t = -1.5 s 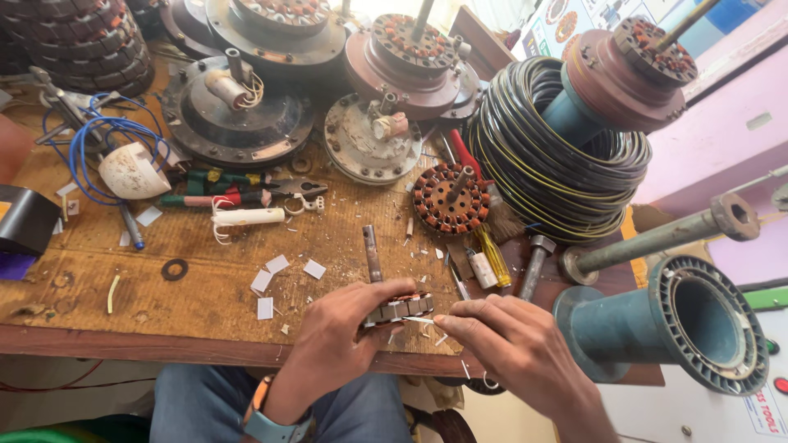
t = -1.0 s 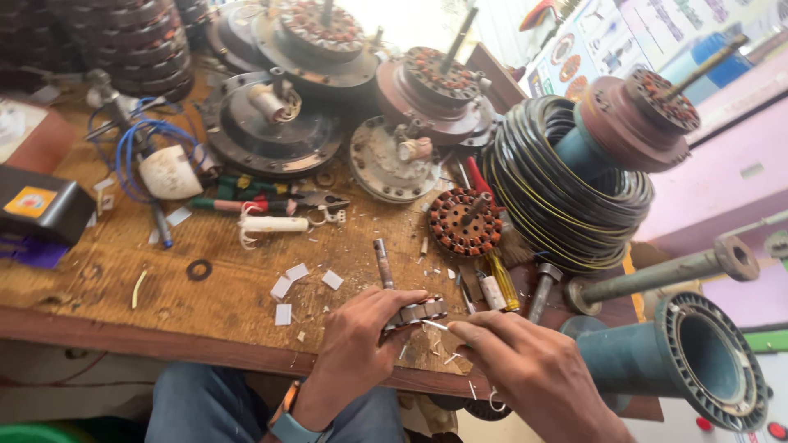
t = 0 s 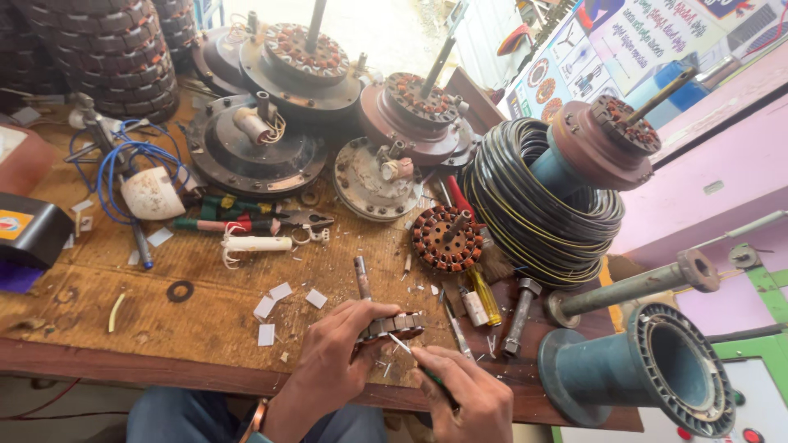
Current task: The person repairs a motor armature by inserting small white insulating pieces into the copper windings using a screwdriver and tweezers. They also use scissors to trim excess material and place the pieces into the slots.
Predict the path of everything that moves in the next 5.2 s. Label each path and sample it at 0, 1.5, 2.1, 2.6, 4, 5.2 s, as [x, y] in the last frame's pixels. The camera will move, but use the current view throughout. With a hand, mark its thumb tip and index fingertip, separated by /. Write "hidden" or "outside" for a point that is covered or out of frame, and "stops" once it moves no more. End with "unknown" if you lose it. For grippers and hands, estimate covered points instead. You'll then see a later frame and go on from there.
green-handled screwdriver: [427, 370] [482, 334] [451, 338] [417, 330] [473, 343] [434, 354]
left hand: [387, 341]/[395, 307] [394, 347]/[403, 311] [391, 347]/[399, 311] [396, 338]/[395, 307] [414, 359]/[417, 295] [397, 343]/[399, 303]
right hand: [419, 372]/[420, 349] [471, 339]/[470, 322] [459, 355]/[445, 325] [456, 359]/[429, 326] [467, 355]/[462, 332] [434, 367]/[429, 345]

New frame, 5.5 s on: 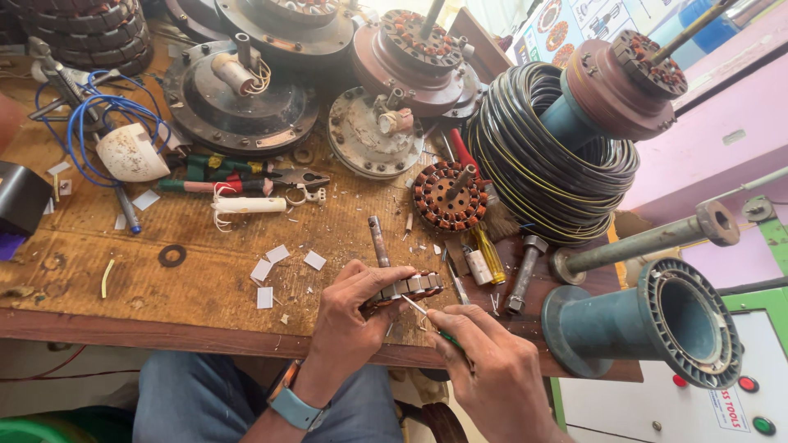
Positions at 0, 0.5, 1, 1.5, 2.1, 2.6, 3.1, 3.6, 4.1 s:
copper-wound motor armature with shaft: [401, 290] [389, 313] [386, 311] [404, 291] [405, 284] [397, 293] [402, 288] [403, 289] [391, 280]
green-handled screwdriver: [443, 333] [440, 336] [449, 319] [451, 321] [452, 314] [452, 320] [459, 315] [447, 306] [442, 318]
left hand: [406, 305]/[412, 266] [389, 330]/[404, 296] [394, 331]/[406, 293] [408, 311]/[414, 268] [410, 302]/[412, 264] [410, 310]/[408, 270] [412, 305]/[407, 268] [411, 305]/[407, 268] [400, 300]/[398, 261]
right hand: [436, 338]/[434, 312] [428, 347]/[421, 324] [440, 332]/[429, 312] [454, 333]/[446, 309] [447, 329]/[445, 307] [459, 342]/[445, 306] [471, 340]/[452, 306] [477, 337]/[446, 295] [434, 325]/[432, 301]

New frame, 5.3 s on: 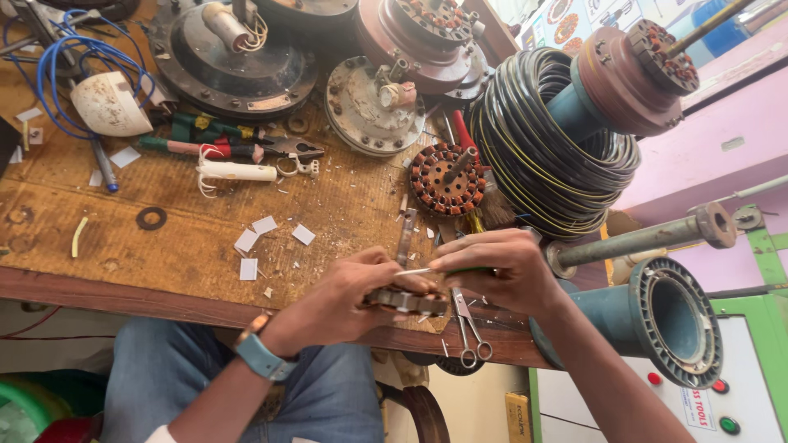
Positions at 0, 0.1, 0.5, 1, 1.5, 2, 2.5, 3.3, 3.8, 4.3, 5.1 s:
copper-wound motor armature with shaft: [404, 300] [403, 285] [400, 265] [409, 274] [409, 259] [406, 250] [394, 251] [405, 256] [403, 255] [402, 251] [400, 257]
green-handled screwdriver: [453, 269] [483, 262] [523, 265] [426, 196] [409, 199] [423, 184] [514, 220] [503, 274] [485, 261] [466, 259] [472, 250]
left hand: [400, 316]/[420, 284] [405, 304]/[423, 269] [402, 285]/[414, 248] [409, 296]/[418, 252] [411, 268]/[411, 243] [409, 263]/[406, 233] [399, 264]/[390, 238] [414, 273]/[411, 238] [412, 271]/[409, 237] [417, 264]/[414, 228] [391, 273]/[386, 235]
right hand: [451, 283]/[442, 261] [472, 267]/[464, 248] [534, 256]/[523, 248] [442, 188]/[425, 185] [417, 190]/[407, 190] [433, 172]/[421, 160] [508, 246]/[526, 207] [502, 280]/[500, 258] [469, 257]/[484, 241] [441, 262]/[455, 240] [444, 255]/[462, 232]

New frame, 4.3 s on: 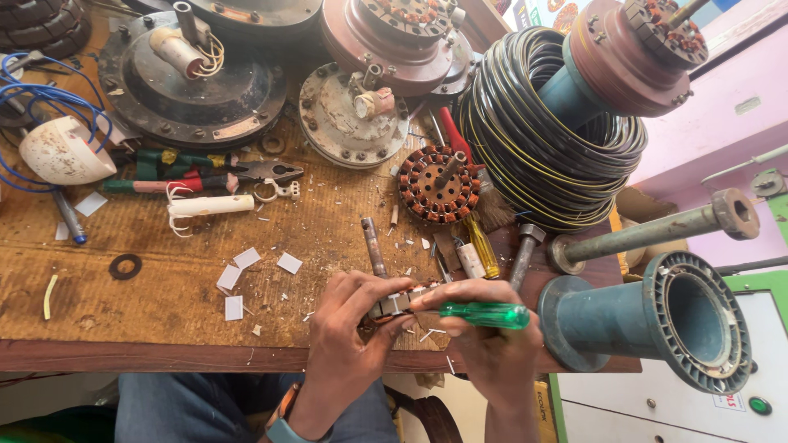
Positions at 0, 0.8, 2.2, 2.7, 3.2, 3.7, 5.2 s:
copper-wound motor armature with shaft: [394, 304] [393, 309] [365, 315] [368, 317] [366, 306] [372, 302] [362, 343]
green-handled screwdriver: [468, 313] [475, 294] [455, 298] [455, 316] [451, 307] [449, 347] [442, 336]
left hand: [413, 317]/[405, 277] [385, 327]/[374, 286] [369, 336]/[379, 294] [373, 338]/[376, 296] [370, 321]/[366, 281] [382, 316]/[378, 277] [372, 363]/[371, 313]
right hand: [439, 318]/[453, 289] [442, 304]/[461, 272] [424, 307]/[440, 283] [420, 320]/[438, 299] [413, 306]/[433, 292] [406, 320]/[429, 317] [394, 340]/[409, 326]

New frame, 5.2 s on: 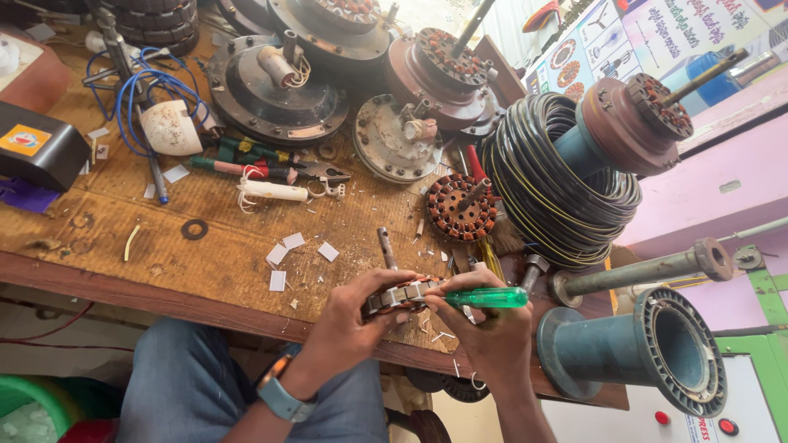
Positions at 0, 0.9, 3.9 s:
copper-wound motor armature with shaft: [403, 297] [414, 293] [397, 268]
green-handled screwdriver: [470, 298] [462, 353] hidden
left hand: [408, 315]/[414, 273] [413, 307]/[421, 272] [375, 284]/[394, 227]
right hand: [429, 298]/[443, 287] [426, 321]/[442, 319] unknown

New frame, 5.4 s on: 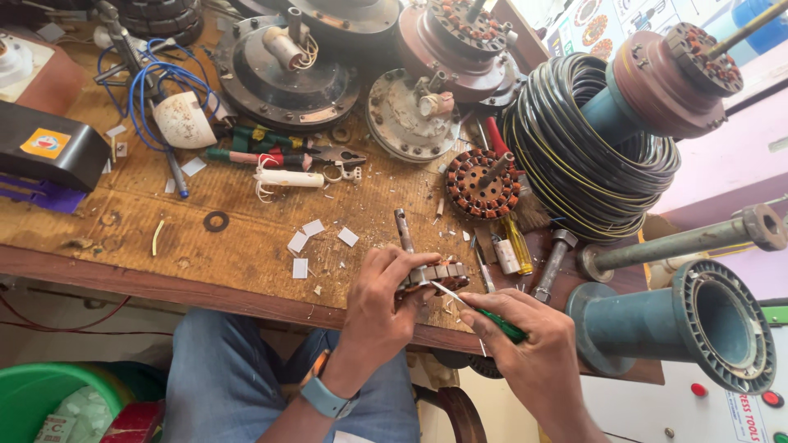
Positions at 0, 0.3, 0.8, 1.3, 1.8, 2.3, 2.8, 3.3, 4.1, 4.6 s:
copper-wound motor armature with shaft: [426, 277] [422, 274] [421, 284] [441, 291] [419, 282] [408, 286] [404, 284] [396, 294] [396, 273] [399, 290]
green-handled screwdriver: [486, 316] [471, 314] [478, 282] [578, 248] [601, 262] [474, 231] [445, 223] [444, 236] [479, 274] [513, 354]
left hand: [428, 293]/[435, 256] [420, 289]/[430, 253] [420, 301]/[433, 266] [443, 306]/[453, 270] [416, 297]/[439, 254] [404, 301]/[409, 243] [402, 280]/[397, 275] [375, 242]/[367, 242] [390, 295]/[356, 235] [418, 303]/[404, 252]
right hand: [469, 319]/[468, 294] [453, 315]/[453, 291] [471, 301]/[455, 282] [593, 241]/[571, 224] [582, 282]/[612, 244] [485, 232]/[460, 212] [447, 212]/[424, 206] [426, 217]/[421, 215] [481, 273]/[480, 254] [553, 394]/[515, 349]

